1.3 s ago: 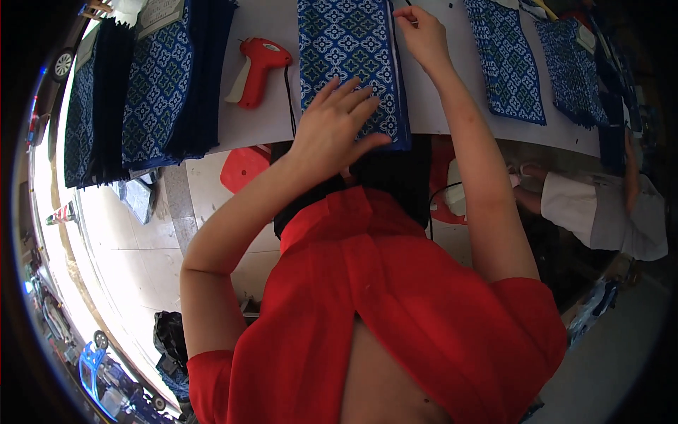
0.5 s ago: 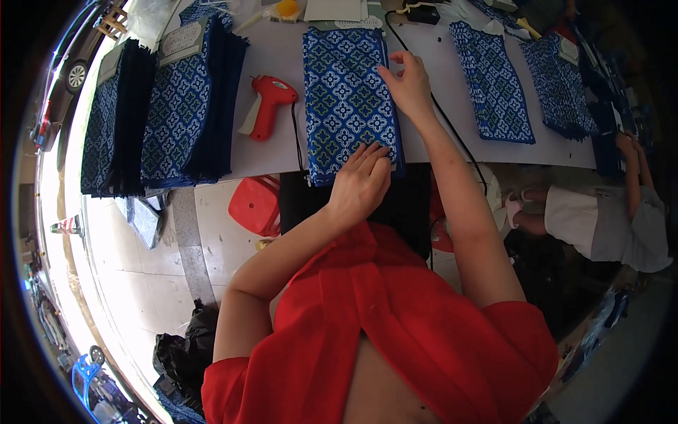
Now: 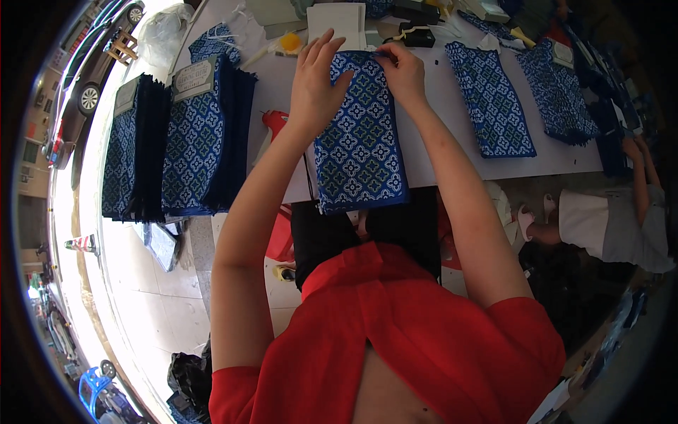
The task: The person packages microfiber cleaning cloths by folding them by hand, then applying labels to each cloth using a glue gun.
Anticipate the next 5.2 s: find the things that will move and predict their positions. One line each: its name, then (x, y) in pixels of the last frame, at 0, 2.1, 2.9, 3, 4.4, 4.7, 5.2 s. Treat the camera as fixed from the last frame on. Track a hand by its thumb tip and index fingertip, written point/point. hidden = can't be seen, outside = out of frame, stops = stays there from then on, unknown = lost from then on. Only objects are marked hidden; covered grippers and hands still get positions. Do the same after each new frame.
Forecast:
blue patterned microfiber cloth: (358, 132) (367, 137) (354, 170) (353, 170) (352, 144) stops
grey cardboard cloth label: (337, 21) (337, 21) (337, 21) (337, 21) (337, 21) (343, 21) (346, 8)
left hand: (347, 66)/(347, 44) (225, 121)/(219, 123) (267, 114)/(271, 90) (269, 116)/(270, 93) (344, 27)/(344, 6) (344, 25)/(343, 5) (338, 39)/(338, 35)
right hand: (377, 59)/(382, 53) (513, 108)/(511, 102) (436, 114)/(425, 98) (444, 118)/(431, 100) (369, 80)/(369, 74) (370, 80)/(371, 74) (364, 79)/(366, 72)

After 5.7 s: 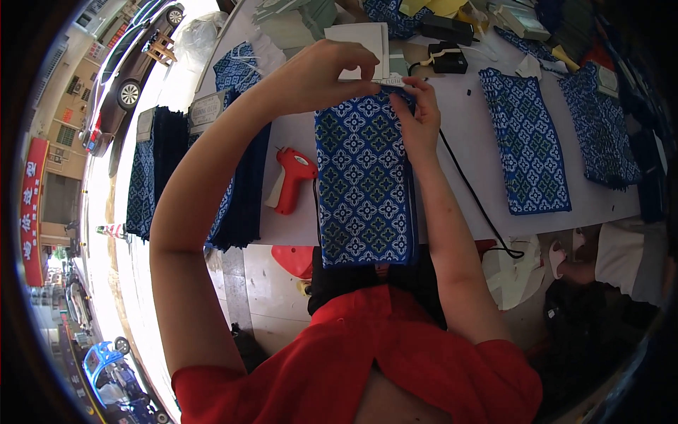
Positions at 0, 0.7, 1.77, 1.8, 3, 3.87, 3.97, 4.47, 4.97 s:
grey cardboard cloth label: (360, 66) (363, 88) (386, 118) (385, 118) (371, 122) (339, 124) (341, 117) (334, 127) (322, 142)
left hand: (372, 80)/(367, 71) (348, 90)/(348, 71) (370, 116)/(368, 97) (369, 116)/(368, 97) (367, 117)/(368, 90) (359, 74)/(348, 67) (322, 57)/(324, 66) (318, 82)/(326, 85) (329, 99)/(328, 91)
right hand: (391, 96)/(396, 90) (389, 93)/(387, 96) (401, 89)/(392, 107) (400, 89)/(391, 107) (398, 94)/(393, 92) (386, 106)/(384, 95) (394, 101)/(391, 92) (387, 105)/(388, 97) (385, 107)/(385, 98)

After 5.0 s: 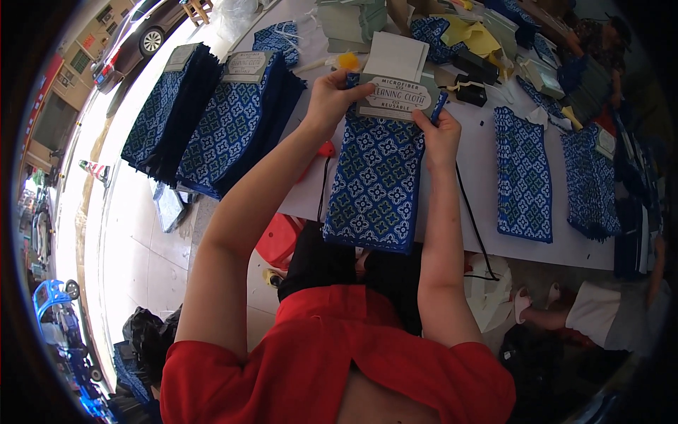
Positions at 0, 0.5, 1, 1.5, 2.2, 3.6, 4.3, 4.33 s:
blue patterned microfiber cloth: (379, 170) (399, 172) (374, 243) (367, 238) (355, 187) (396, 220) (366, 208) (366, 208)
grey cardboard cloth label: (396, 98) (400, 70) (357, 153) (359, 159) (379, 92) (420, 165) (395, 169) (395, 169)
red tagging gun: (324, 151) (324, 151) (324, 151) (324, 151) (324, 151) (290, 204) (364, 238) (364, 238)
left hand: (373, 87)/(373, 81) (330, 19)/outside (368, 150)/(371, 117) (375, 158)/(365, 125) (338, 48)/(327, 24) (327, 222)/(324, 206) (382, 263)/(385, 239) (383, 264)/(385, 240)
right hand: (414, 110)/(416, 104) (456, 89)/(454, 75) (456, 125)/(425, 93) (459, 130)/(417, 106) (431, 141)/(428, 120) (448, 207)/(450, 197) (426, 212)/(433, 215) (425, 212)/(432, 215)

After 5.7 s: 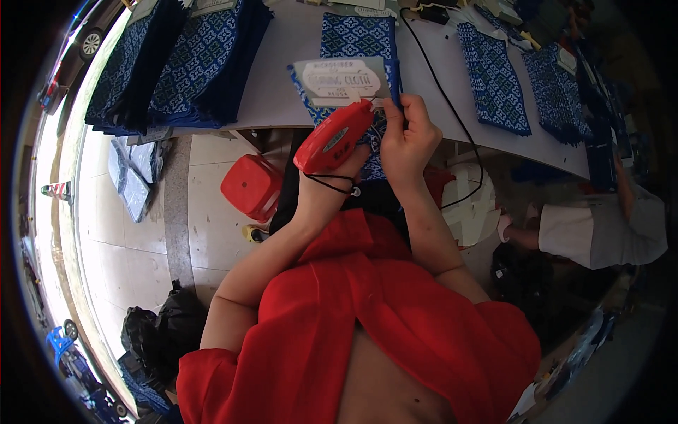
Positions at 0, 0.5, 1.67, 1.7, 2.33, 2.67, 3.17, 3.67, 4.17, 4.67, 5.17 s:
blue patterned microfiber cloth: (366, 132) (368, 129) (362, 133) (361, 134) (384, 138) (385, 137) (379, 137) (295, 151) (300, 160) (307, 147) (338, 103)
grey cardboard cloth label: (341, 81) (373, 85) (390, 96) (389, 99) (400, 96) (400, 94) (381, 96) (348, 176) (362, 192) (358, 156) (372, 45)
red tagging gun: (334, 138) (244, 120) (285, 121) (290, 125) (313, 156) (323, 154) (327, 152) (318, 209) (324, 220) (324, 197) (242, 191)
left hand: (365, 151)/(359, 141) (313, 117)/(279, 86) (329, 115)/(302, 84) (332, 116)/(307, 88) (339, 161)/(332, 148) (349, 160)/(342, 143) (345, 157)/(333, 156) (334, 169)/(322, 150) (334, 181)/(328, 166) (338, 180)/(335, 169) (272, 163)/(266, 151)
right hand: (398, 98)/(400, 102) (430, 96)/(430, 93) (417, 104)/(434, 56) (404, 107)/(410, 63) (387, 87)/(389, 76) (384, 87)/(388, 73) (380, 85)/(387, 79) (369, 175)/(355, 160) (369, 191)/(356, 174) (368, 160)/(358, 147) (345, 41)/(347, 25)

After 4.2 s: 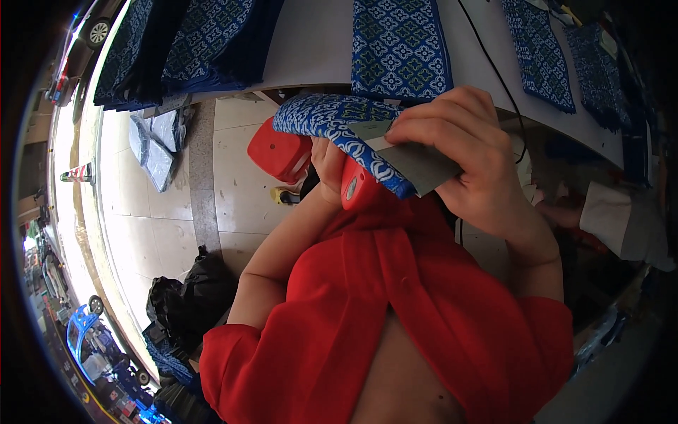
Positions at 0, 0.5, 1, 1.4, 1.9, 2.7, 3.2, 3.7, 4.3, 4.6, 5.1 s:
blue patterned microfiber cloth: (334, 120) (342, 106) (381, 56) (339, 43) (109, 30) (218, 28) (211, 16) stops
grey cardboard cloth label: (408, 157) (404, 117) outside outside hidden outside stops
red tagging gun: (360, 185) (351, 162) (215, 188) (75, 285) hidden (78, 122) (225, 118) (304, 5) outside outside outside
blue patterned microfiber cloth: (398, 45) (398, 45) (398, 45) (398, 45) (398, 45) (398, 45) (398, 45) (398, 45) (398, 45) outside outside
left hand: (372, 143)/(365, 127) (376, 142)/(374, 130) (303, 123)/(295, 111) (282, 114)/(267, 85) (183, 105)/(181, 86) (179, 99)/(170, 98) (302, 131)/(292, 120) (323, 58)/(296, 47) (327, 38)/(307, 18) outside outside
right hand: (417, 157)/(404, 137) (416, 121)/(406, 106) outside outside unknown

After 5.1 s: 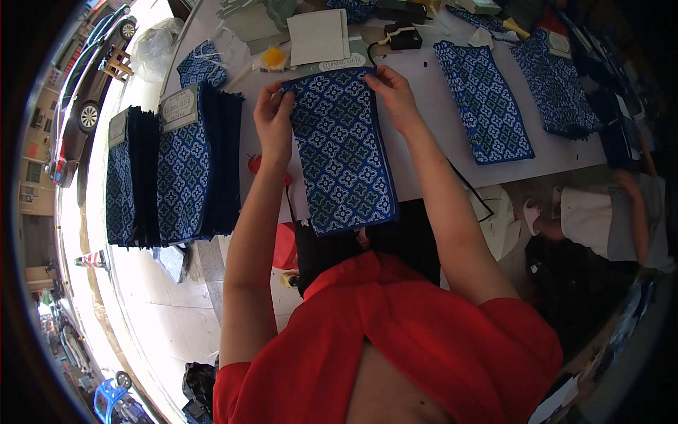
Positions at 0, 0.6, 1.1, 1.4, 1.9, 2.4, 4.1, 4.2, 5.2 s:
grey cardboard cloth label: (318, 37) (318, 37) (318, 37) (318, 37) (322, 33) (320, 29) (333, 89) (332, 90) (336, 61)
left hand: (291, 92)/(287, 85) (292, 83)/(291, 80) (312, 40)/(309, 20) (311, 39)/(317, 15) (314, 46)/(312, 44) (308, 39)/(304, 37) (345, 94)/(334, 63) (344, 94)/(334, 63) (294, 55)/(295, 58)
right hand: (364, 78)/(363, 70) (368, 63)/(360, 68) (348, 81)/(358, 90) (344, 87)/(354, 93) (348, 83)/(354, 91) (344, 88)/(347, 80) (365, 61)/(355, 66) (364, 61)/(354, 66) (369, 73)/(366, 61)

